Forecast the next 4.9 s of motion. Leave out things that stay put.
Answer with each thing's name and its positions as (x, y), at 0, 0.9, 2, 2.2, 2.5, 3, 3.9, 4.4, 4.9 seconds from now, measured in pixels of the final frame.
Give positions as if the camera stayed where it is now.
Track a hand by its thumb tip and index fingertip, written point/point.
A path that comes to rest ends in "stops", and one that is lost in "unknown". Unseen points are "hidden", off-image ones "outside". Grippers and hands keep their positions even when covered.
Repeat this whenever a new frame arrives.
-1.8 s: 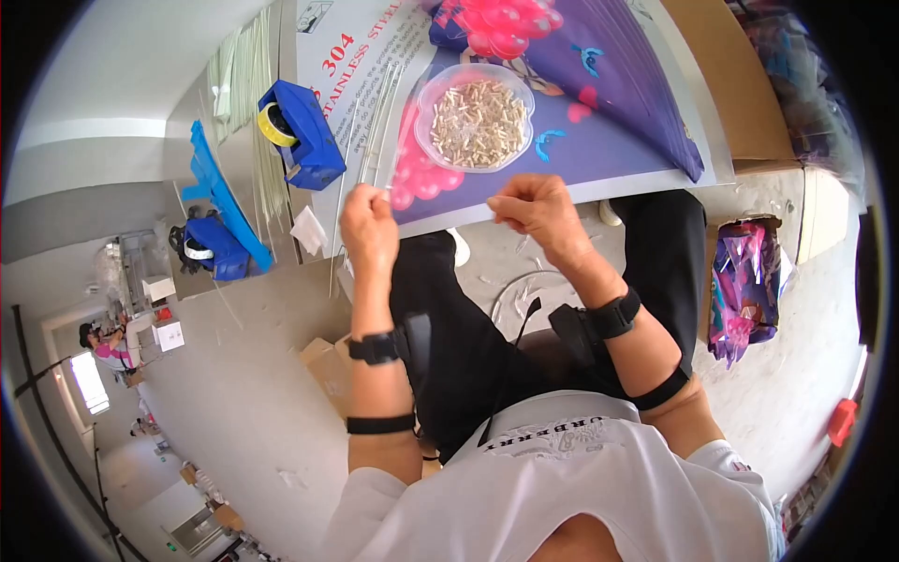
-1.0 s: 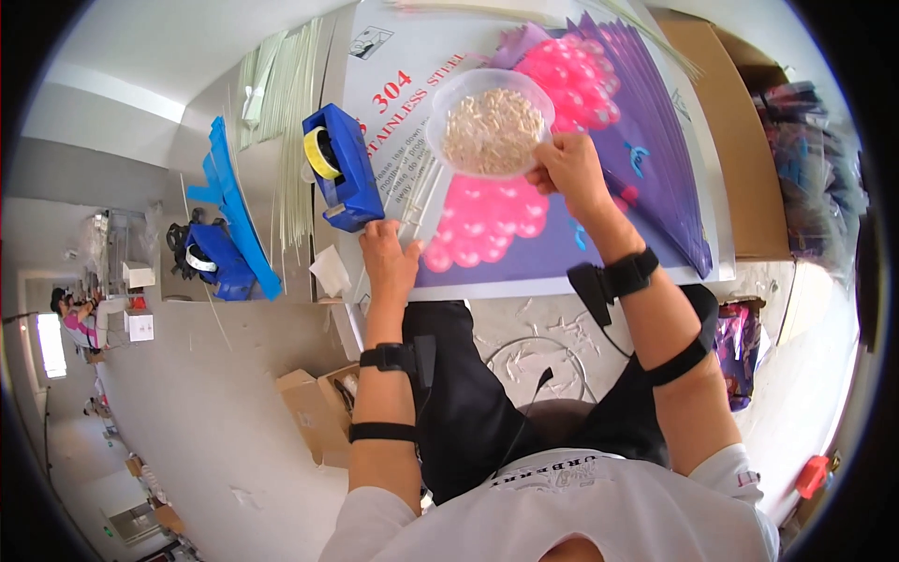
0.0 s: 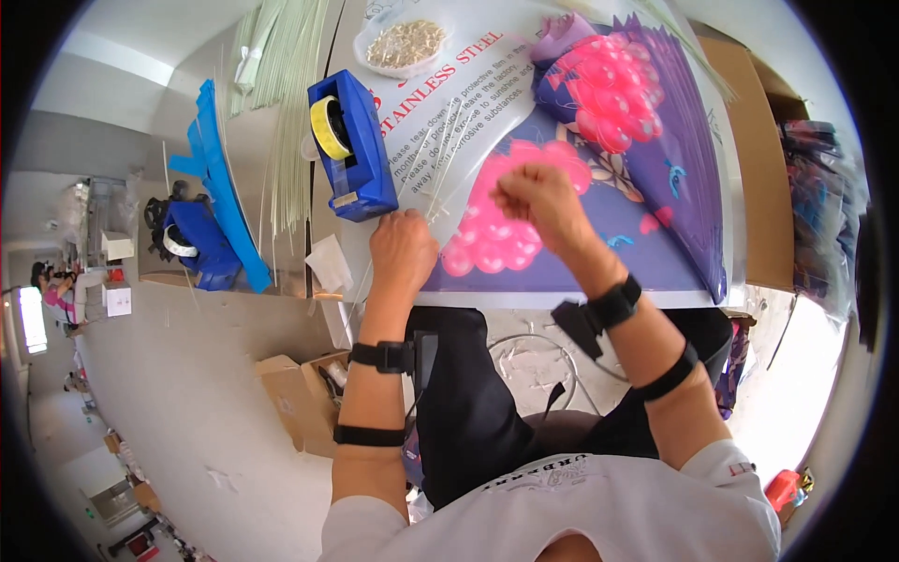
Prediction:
bunch of thin white rods with connectors: (433, 197) (759, 210) (753, 285) stops
thin white rod with center connector: hidden hidden (579, 215) (562, 242) (562, 253) (557, 267) (556, 268) (573, 268) (575, 269)
left hand: (419, 232)/(413, 233) (608, 294)/(604, 270) (536, 341)/(528, 330) (514, 300)/(508, 293) (517, 255)/(521, 243) (522, 262)/(529, 261) (526, 265)/(532, 263) (552, 264)/(557, 266) (554, 265)/(560, 265)
right hand: (504, 178)/(501, 188) (738, 224)/(732, 227) (629, 243)/(630, 233) (620, 254)/(621, 248) (619, 262)/(619, 254) (601, 265)/(603, 263) stops

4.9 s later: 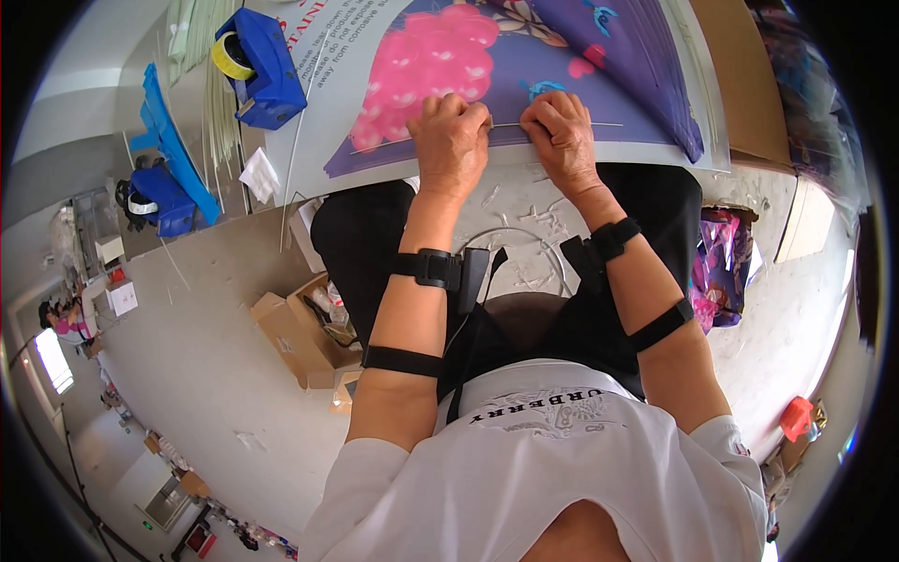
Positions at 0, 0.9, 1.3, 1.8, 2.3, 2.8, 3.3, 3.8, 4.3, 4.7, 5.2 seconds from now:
long plain white rod: (296, 140) (320, 129) (334, 191) (320, 221) (314, 218) (316, 226) (320, 163) (309, 139) stops
long strip of clear tape: hidden hidden hidden hidden (251, 130) (350, 284) (327, 251) (308, 232) (319, 239) (318, 233) (322, 231)
left hand: (480, 128)/(485, 126) (316, 150)/(310, 149) (351, 202)/(349, 208) (252, 91)/(249, 90) (249, 133)/(246, 143) (375, 343)/(379, 349) (363, 370)/(361, 373) (367, 368)/(364, 372) (379, 374)/(375, 379) (379, 368)/(378, 373) (360, 369)/(358, 371)
right hand: (529, 123)/(530, 121) (430, 170)/(433, 167) (331, 166)/(338, 175) (325, 211)/(330, 219) (315, 209)/(322, 214) (312, 210)/(319, 214) (317, 127)/(324, 132) (268, 100)/(274, 100) (277, 114)/(279, 117) (269, 113)/(277, 115) (293, 102)/(298, 102)

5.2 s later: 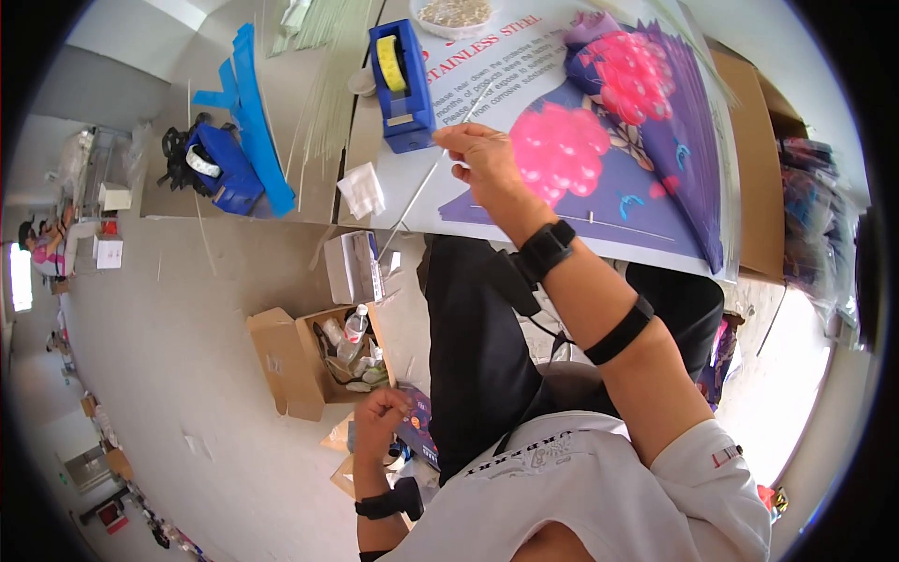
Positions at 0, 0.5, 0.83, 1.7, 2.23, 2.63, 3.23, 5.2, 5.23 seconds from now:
long strip of clear tape: (424, 267) (547, 276) (585, 251) (576, 228) (572, 226) (570, 225) (565, 222) (572, 220) (572, 219)
left hand: (405, 409)/(403, 410) (403, 327)/(405, 318) (438, 250)/(438, 244) (438, 208)/(435, 203) (438, 200)/(433, 199) (433, 200)/(427, 200) unknown
right hand: (438, 135)/(442, 137) (675, 229)/(679, 227) (691, 268)/(696, 270) (675, 241)/(675, 244) stops

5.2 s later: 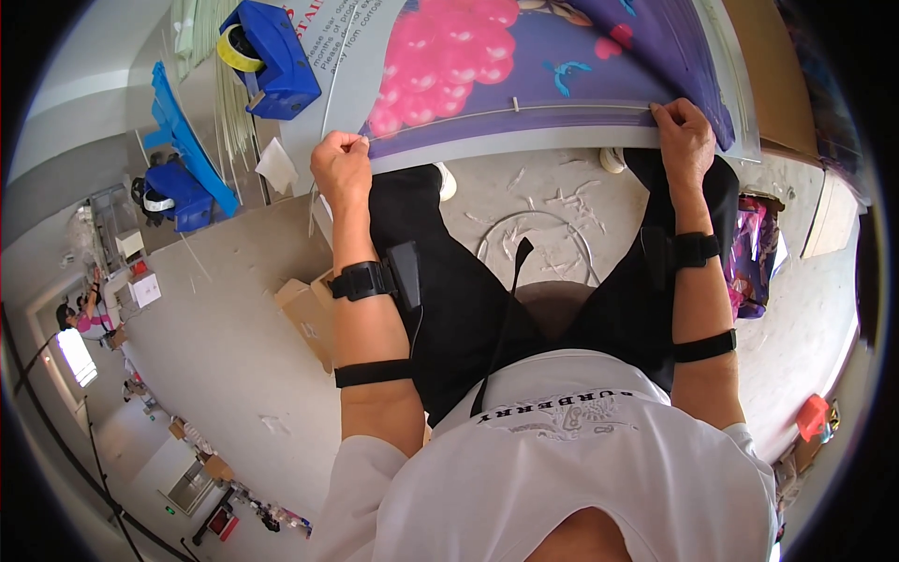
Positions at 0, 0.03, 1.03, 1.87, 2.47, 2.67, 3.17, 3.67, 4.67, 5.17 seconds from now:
left hand: (362, 139)/(357, 140) (362, 139)/(357, 141) (365, 141)/(355, 145) (365, 141)/(356, 145) (368, 140)/(358, 144) (373, 138)/(363, 143) (369, 149)/(343, 141) (459, 165)/(417, 120) (254, 98)/(251, 99) (275, 110)/(274, 114)
right hand: (657, 107)/(666, 117) (657, 107)/(666, 116) (656, 108)/(671, 121) (519, 161)/(533, 99) (613, 152)/(661, 103) (623, 153)/(663, 99) (619, 157)/(643, 96) (633, 160)/(636, 95) (615, 155)/(612, 143) (614, 153)/(612, 144)

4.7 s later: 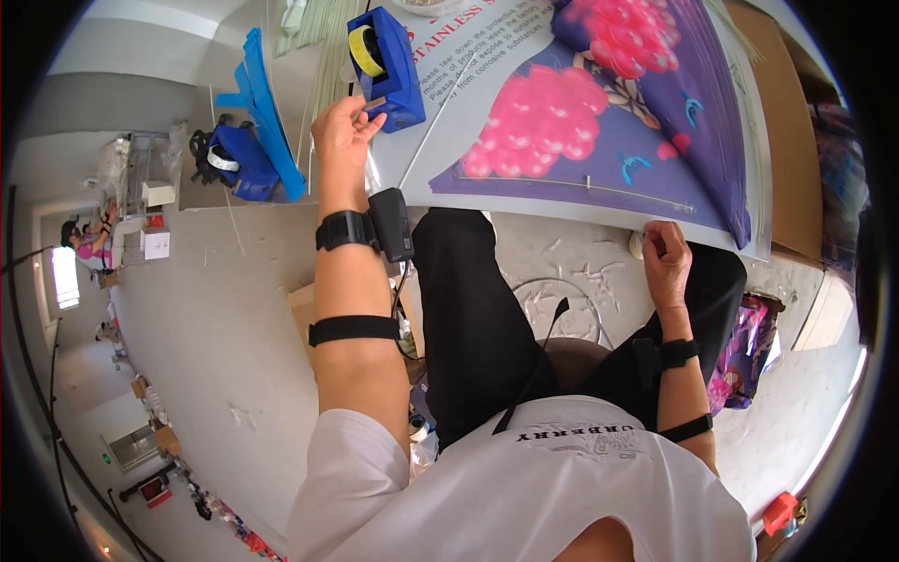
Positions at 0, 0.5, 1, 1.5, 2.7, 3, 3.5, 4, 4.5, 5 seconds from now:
small piece of clear tape: hidden (379, 122) (358, 121) (361, 111) hidden hidden (461, 155) (591, 177) (595, 186) (593, 189)
small piece of clear tape: hidden hidden hidden hidden (372, 127) (375, 124) (436, 149) (562, 162) (571, 161) (575, 164)
left hand: (359, 101)/(356, 101) (372, 120)/(369, 123) (355, 115)/(347, 116) (354, 98)/(334, 87) (374, 130)/(362, 136) (378, 127)/(368, 132) (437, 151)/(433, 151) (571, 173)/(564, 168) (575, 170)/(573, 171) (576, 166)/(574, 172)
right hand: (650, 240)/(651, 230) (650, 238)/(650, 231) (650, 239)/(651, 232) (650, 238)/(651, 231) (648, 241)/(650, 233) (649, 240)/(651, 233) (649, 240)/(651, 233) (643, 225)/(643, 225) (626, 201)/(626, 204) (599, 196)/(614, 198)

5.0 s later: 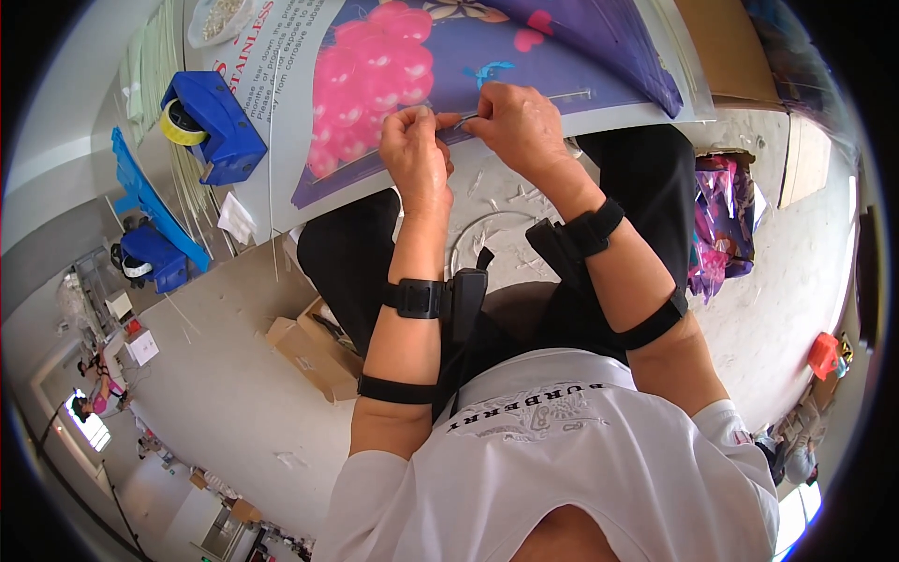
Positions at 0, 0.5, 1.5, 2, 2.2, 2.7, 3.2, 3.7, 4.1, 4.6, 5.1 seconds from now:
small piece of clear tape: (423, 105) (420, 98) (419, 122) (424, 115) (424, 115) (428, 122) (422, 118) (425, 127) stops
left hand: (425, 106)/(429, 114) (426, 107)/(426, 114) (417, 126)/(418, 127) (425, 120)/(421, 121) (425, 120)/(421, 123) (428, 121)/(423, 123) (425, 121)/(427, 125) (410, 146)/(385, 119) (435, 176)/(429, 109) (320, 178)/(310, 161) (317, 160)/(311, 164)
right hand: (472, 124)/(492, 118) (474, 123)/(492, 116) (450, 190)/(456, 108) (464, 178)/(455, 108) (474, 158)/(457, 107) (476, 155)/(456, 107) (482, 171)/(445, 129) (487, 165)/(446, 131) (478, 158)/(450, 106) (553, 145)/(535, 84) unknown

